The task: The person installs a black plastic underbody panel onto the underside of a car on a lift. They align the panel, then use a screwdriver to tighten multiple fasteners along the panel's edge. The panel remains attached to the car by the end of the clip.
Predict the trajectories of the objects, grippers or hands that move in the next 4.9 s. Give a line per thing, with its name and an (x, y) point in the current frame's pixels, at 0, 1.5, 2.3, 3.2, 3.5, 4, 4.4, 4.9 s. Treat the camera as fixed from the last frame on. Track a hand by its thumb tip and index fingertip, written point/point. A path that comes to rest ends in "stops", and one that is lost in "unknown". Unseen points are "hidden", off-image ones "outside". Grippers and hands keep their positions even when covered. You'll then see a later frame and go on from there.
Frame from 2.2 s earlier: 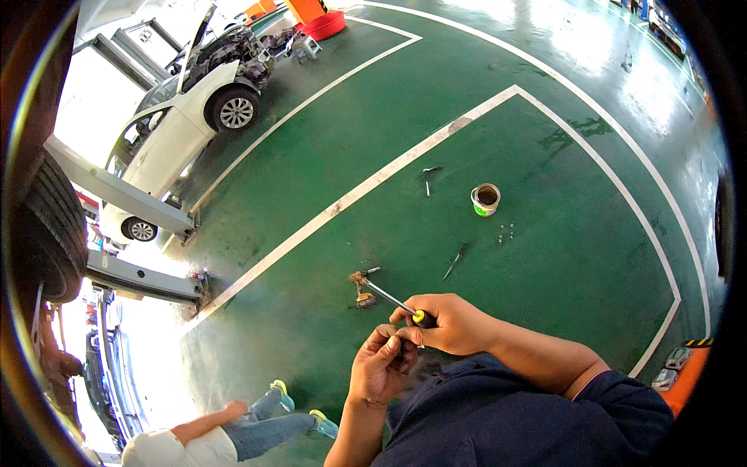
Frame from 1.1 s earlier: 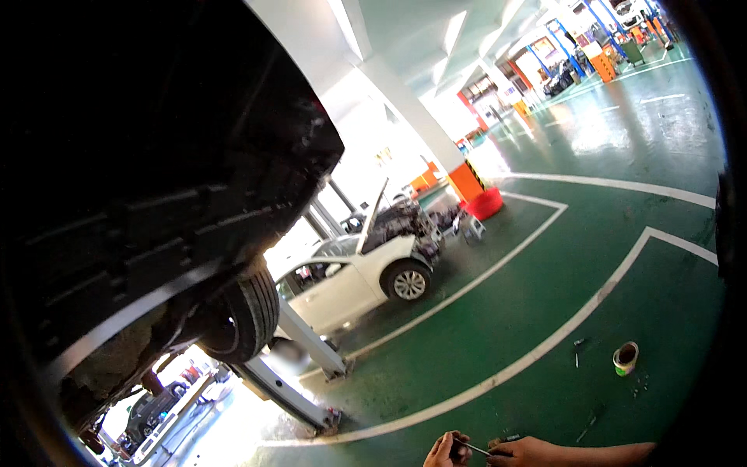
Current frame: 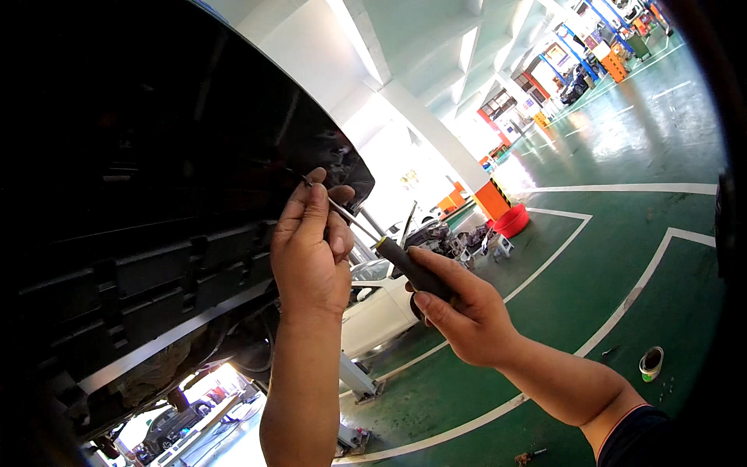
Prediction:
black and yellow screwdriver: (388, 249) (389, 235) (389, 236) (393, 238) (391, 234) (390, 233) (386, 236) (382, 237)
small metal screw: (306, 179) (309, 170) (313, 171) (325, 168) (320, 168) (322, 167) (321, 167) (314, 165)
left hand: (314, 187)/(325, 172) (323, 174)/(337, 178) unknown
right hand: (420, 302)/(416, 256) (450, 261)/(407, 271) (446, 253)/(411, 259) (433, 258)/(414, 259) (424, 269)/(414, 250) (432, 258)/(402, 252) (428, 248)/(395, 256) (417, 252)/(401, 264)

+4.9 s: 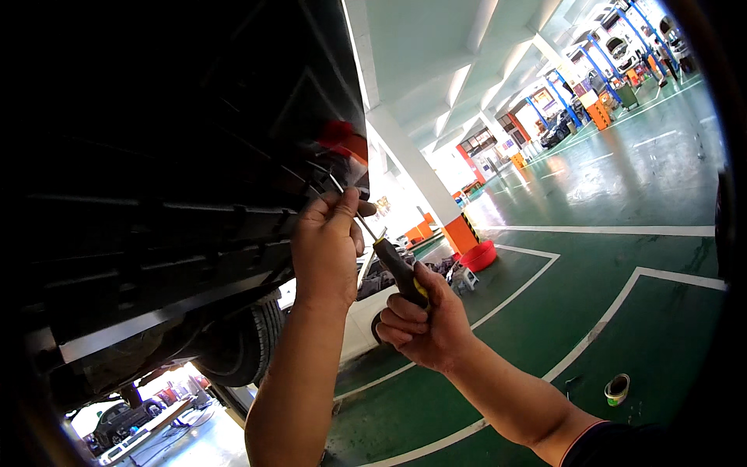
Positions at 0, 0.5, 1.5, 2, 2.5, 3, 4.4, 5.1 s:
small metal screw: (329, 174) (329, 172) (335, 166) (338, 162) (334, 162) (328, 166) (333, 207) (334, 206)
left hand: (350, 190)/(359, 200) (347, 186)/(353, 189) (343, 186)/(350, 185) (354, 176)/(368, 185) (350, 181)/(365, 186) (344, 184)/(359, 184) (344, 213)/(348, 210) (350, 212)/(356, 218)
right hand: (414, 267)/(398, 276) (407, 275)/(395, 263) (404, 274)/(391, 256) (418, 279)/(408, 251) (425, 273)/(391, 260) (414, 289)/(404, 250) (379, 283)/(382, 257) (391, 268)/(379, 258)

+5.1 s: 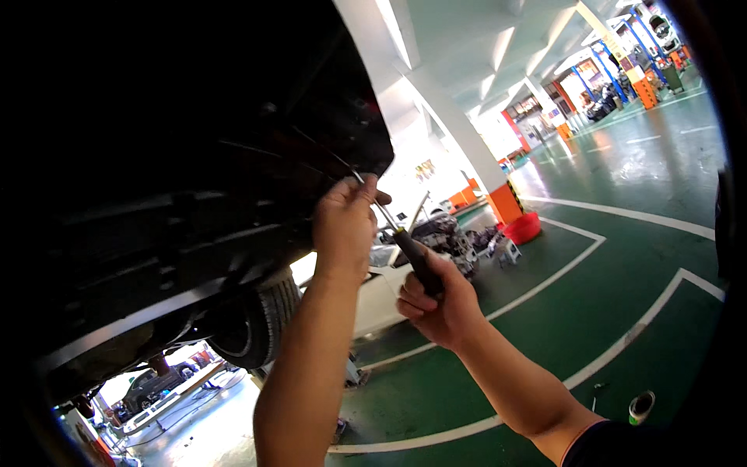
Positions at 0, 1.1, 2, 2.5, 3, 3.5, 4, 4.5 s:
black and yellow screwdriver: (403, 239) (407, 234) (435, 234) (418, 226) (479, 336) outside hidden hidden
small metal screw: (353, 170) (363, 162) (367, 159) (370, 157) hidden hidden hidden hidden
left hand: (373, 178)/(382, 187) (378, 171)/(386, 178) (396, 160)/(400, 169) (374, 353)/(387, 359) outside outside outside unknown
right hand: (426, 256)/(412, 241) (433, 250)/(424, 261) (470, 244)/(473, 285) (434, 246)/(429, 220) (486, 357)/(472, 329) outside unknown

